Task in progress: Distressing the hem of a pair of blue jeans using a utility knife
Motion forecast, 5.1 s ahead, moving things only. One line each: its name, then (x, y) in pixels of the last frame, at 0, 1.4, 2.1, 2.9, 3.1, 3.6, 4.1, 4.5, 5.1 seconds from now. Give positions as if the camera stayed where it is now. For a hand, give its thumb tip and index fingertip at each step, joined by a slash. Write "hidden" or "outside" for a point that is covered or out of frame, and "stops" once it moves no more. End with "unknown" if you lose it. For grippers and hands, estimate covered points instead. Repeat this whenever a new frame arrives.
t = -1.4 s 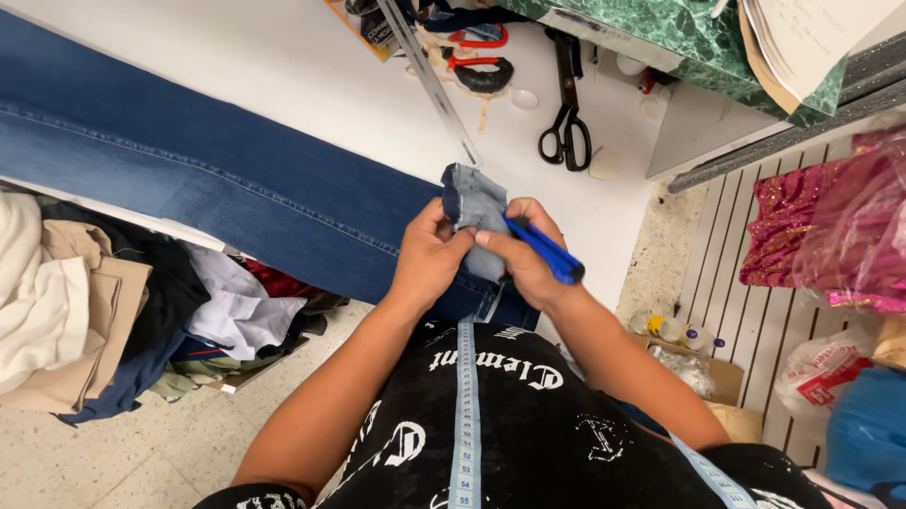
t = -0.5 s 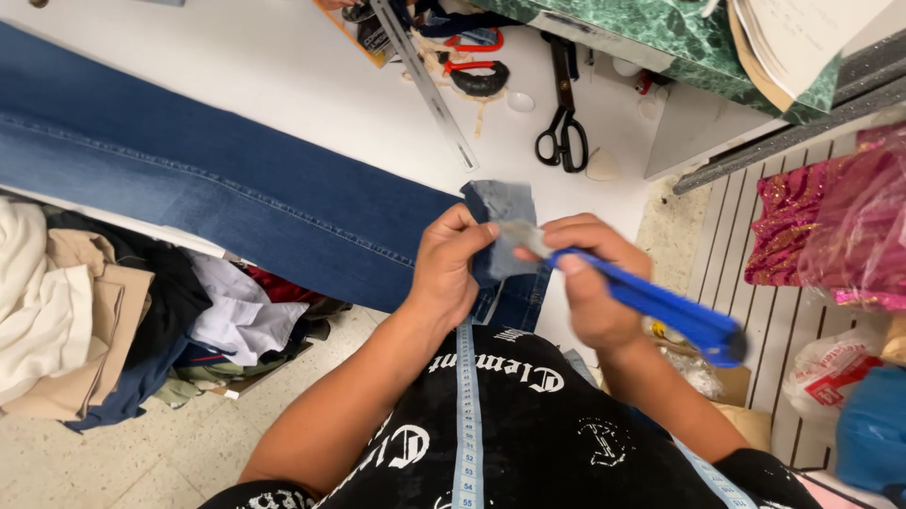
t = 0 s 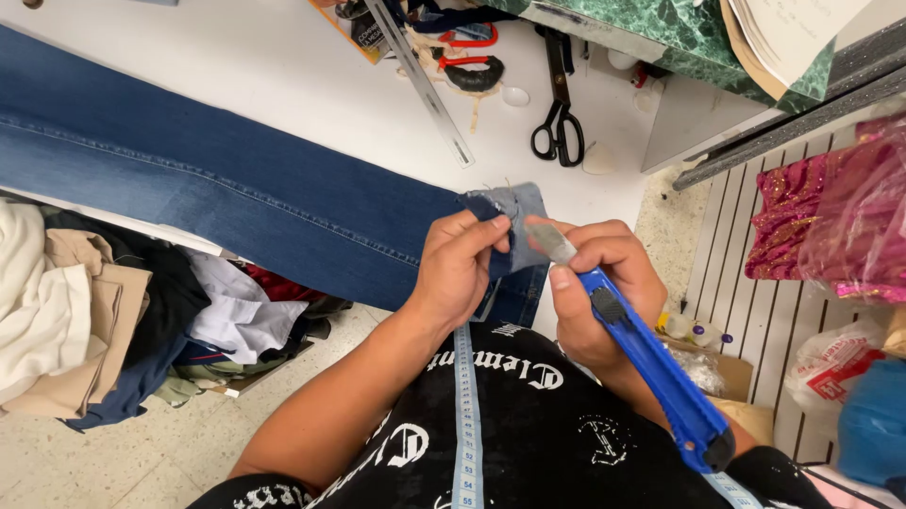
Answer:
blue utility knife: (640, 351) (628, 343) (627, 350) (651, 289) (685, 311) (616, 320) (636, 340) (644, 337) (623, 322)
cut-off denim hem piece: (507, 226) (528, 228) (528, 225) (509, 228) (520, 210) (503, 203) (506, 213) (518, 222) (517, 219)
left hand: (509, 218)/(509, 243) (518, 248)/(510, 280) (519, 248)/(505, 278) (497, 231)/(492, 265) (494, 212)/(509, 239) (510, 227)/(521, 246) (509, 249)/(511, 277) (505, 254)/(494, 279) (503, 245)/(490, 270)
right hand: (557, 260)/(569, 265) (568, 278)/(589, 278) (562, 284)/(583, 284) (537, 216)/(566, 223) (591, 247)/(593, 233) (542, 259)/(562, 244) (556, 275)/(570, 271) (569, 281)/(591, 273) (567, 270)/(587, 265)

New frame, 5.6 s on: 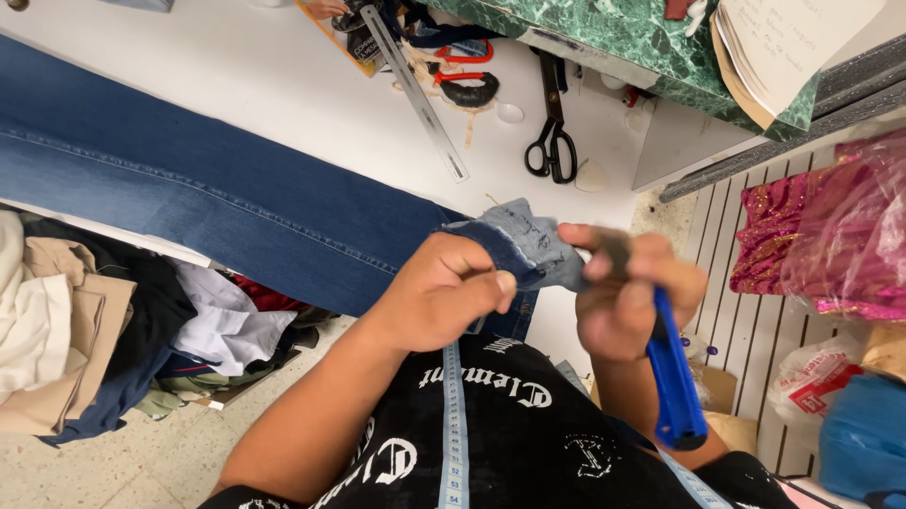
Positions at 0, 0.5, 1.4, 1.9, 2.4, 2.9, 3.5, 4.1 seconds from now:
blue utility knife: (665, 353) (626, 315) (605, 343) (631, 355) (634, 369) (620, 326) (711, 396) (612, 380)
cut-off denim hem piece: (518, 246) (499, 236) (494, 226) (510, 233) (510, 238) (504, 229) (529, 242) (500, 234)
left hand: (519, 285)/(503, 312) (489, 244)/(484, 275) (510, 248)/(515, 269) (501, 260)/(495, 286) (500, 265)/(488, 292) (510, 245)/(487, 268) (519, 235)/(525, 267) (514, 262)/(523, 299)
right hand: (624, 280)/(618, 269) (527, 228)/(561, 241) (530, 273)/(553, 269) (561, 284)/(584, 283) (559, 297)/(575, 299) (539, 238)/(572, 246) (602, 308)/(586, 283) (541, 298)/(566, 288)

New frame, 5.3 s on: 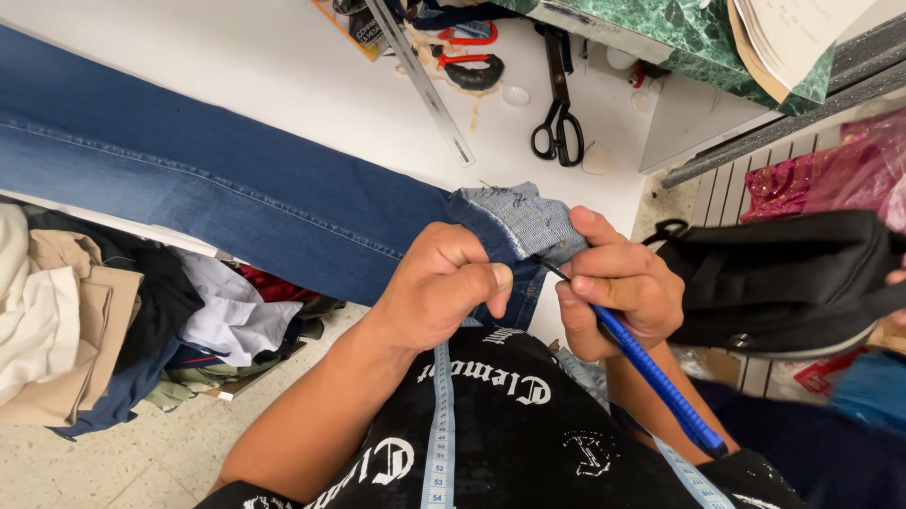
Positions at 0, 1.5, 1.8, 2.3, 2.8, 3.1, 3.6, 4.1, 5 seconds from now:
blue utility knife: (644, 365) (612, 345) (615, 336) (640, 367) (634, 371) (677, 349) (624, 303) (689, 367) (610, 336)
cut-off denim hem piece: (518, 226) (504, 209) (499, 211) (516, 223) (518, 228) (526, 234) (504, 222) (512, 216) (502, 209)
left hand: (504, 280)/(493, 313) (509, 228)/(521, 261) (518, 242)/(523, 277) (511, 257)/(505, 293) (509, 268)/(501, 301) (514, 265)/(504, 296) (518, 237)/(504, 274) (517, 229)/(512, 264) (526, 235)/(537, 270)
right hand: (559, 286)/(573, 293) (545, 279)/(564, 261) (545, 273)/(564, 264) (565, 304)/(584, 298) (565, 303)/(583, 302) (616, 302)/(628, 284) (532, 222)/(566, 231) (600, 287)/(581, 275) (539, 264)/(556, 262)

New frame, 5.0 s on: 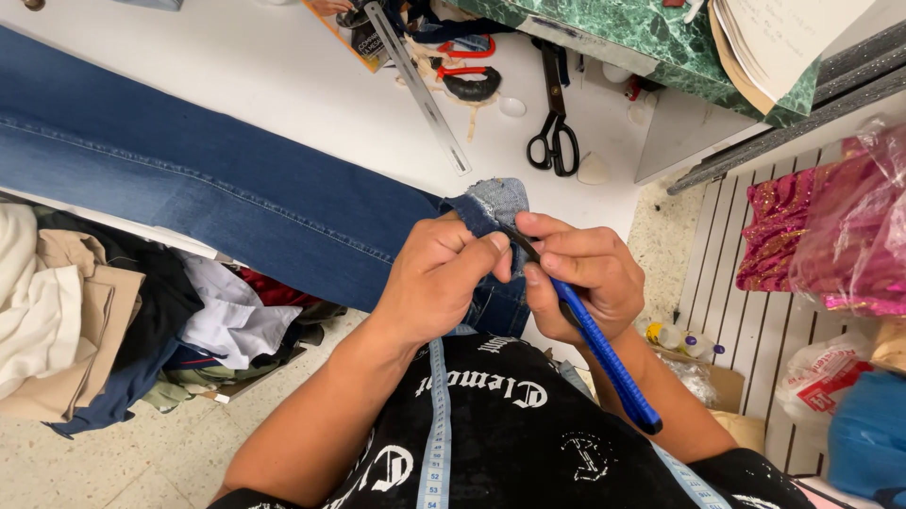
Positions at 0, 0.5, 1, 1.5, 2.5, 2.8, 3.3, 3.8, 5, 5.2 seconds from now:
blue utility knife: (595, 339) (627, 339) (648, 316) (619, 309) (610, 366) (643, 378) (620, 375) (610, 314) (607, 356) (612, 354)
cut-off denim hem piece: (490, 212) (509, 212) (512, 218) (495, 217) (494, 232) (503, 235) (497, 226) (488, 222) stops
left hand: (512, 237)/(523, 272) (500, 245)/(494, 289) (510, 259)/(498, 291) (498, 241)/(491, 279) (502, 265)/(504, 299) (495, 270)/(489, 303) (486, 267)/(485, 295) (498, 260)/(483, 286) (516, 234)/(525, 275) (519, 240)/(526, 284)
right hand: (527, 267)/(543, 266) (555, 274)/(576, 270) (592, 247)/(600, 233) (529, 215)/(560, 233) (535, 292)/(555, 298) (560, 308)/(584, 310) (537, 294)/(548, 299) (510, 245)/(544, 223) (546, 284)/(554, 272) (540, 284)/(568, 275)

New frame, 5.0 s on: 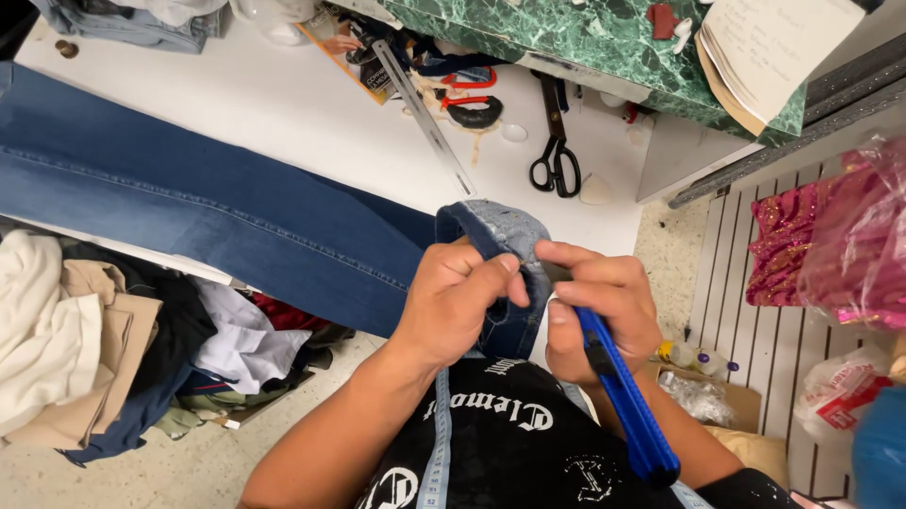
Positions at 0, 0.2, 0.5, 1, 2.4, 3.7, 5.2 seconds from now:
blue utility knife: (613, 375) (618, 373) (607, 369) (646, 383) (632, 335) (625, 328) (616, 294)
cut-off denim hem piece: (495, 243) (494, 242) (490, 242) (508, 248) (472, 224) (485, 239) (464, 276)
left hand: (520, 259)/(530, 297) (524, 264)/(532, 306) (522, 270)/(528, 311) (522, 288)/(518, 334) (473, 236)/(482, 262) (467, 257)/(449, 247) (395, 267)/(396, 255)
right hand: (551, 305)/(558, 293) (545, 305)/(572, 297) (536, 298)/(551, 296) (570, 319)/(595, 316) (528, 281)/(543, 258) (579, 256)/(564, 246) (535, 295)/(551, 268)

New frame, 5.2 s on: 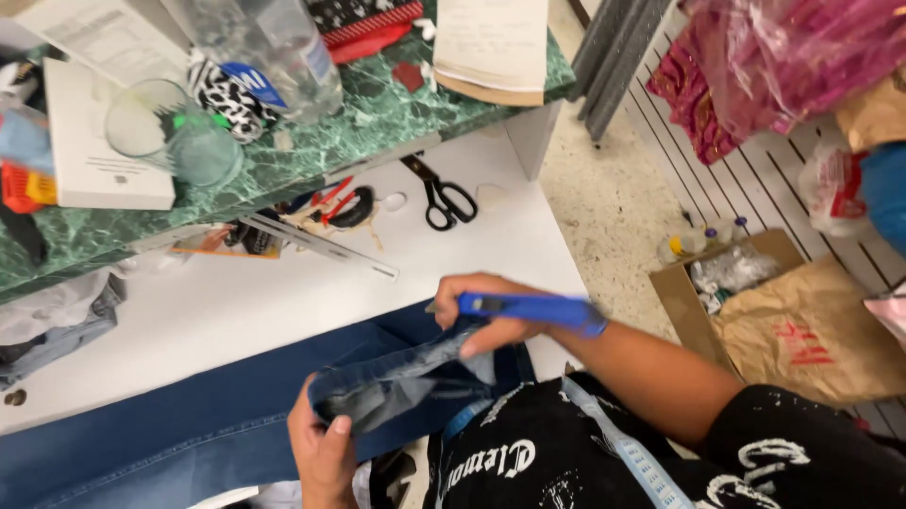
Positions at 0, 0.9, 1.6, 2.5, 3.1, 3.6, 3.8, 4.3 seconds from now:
blue utility knife: (524, 308) (523, 324) (495, 400) (568, 318) (578, 392) (567, 402) (573, 402) (521, 371)
cut-off denim hem piece: (399, 379) (396, 333) (403, 383) (487, 294) (423, 346) (416, 366) (455, 377) (449, 378)
left hand: (340, 413)/(346, 391) (290, 413)/(301, 392) (371, 381)/(381, 383) (386, 363)/(398, 351) (425, 362)/(397, 323) (397, 375)/(370, 342) (434, 380)/(422, 351) (481, 390)/(487, 425)
right hand: (459, 359)/(459, 325) (502, 262)/(508, 264) (453, 421)/(445, 388) (514, 266)/(530, 263) (525, 382)/(494, 343) (548, 374)/(494, 342) (564, 396)/(503, 333) (515, 378)/(484, 357)

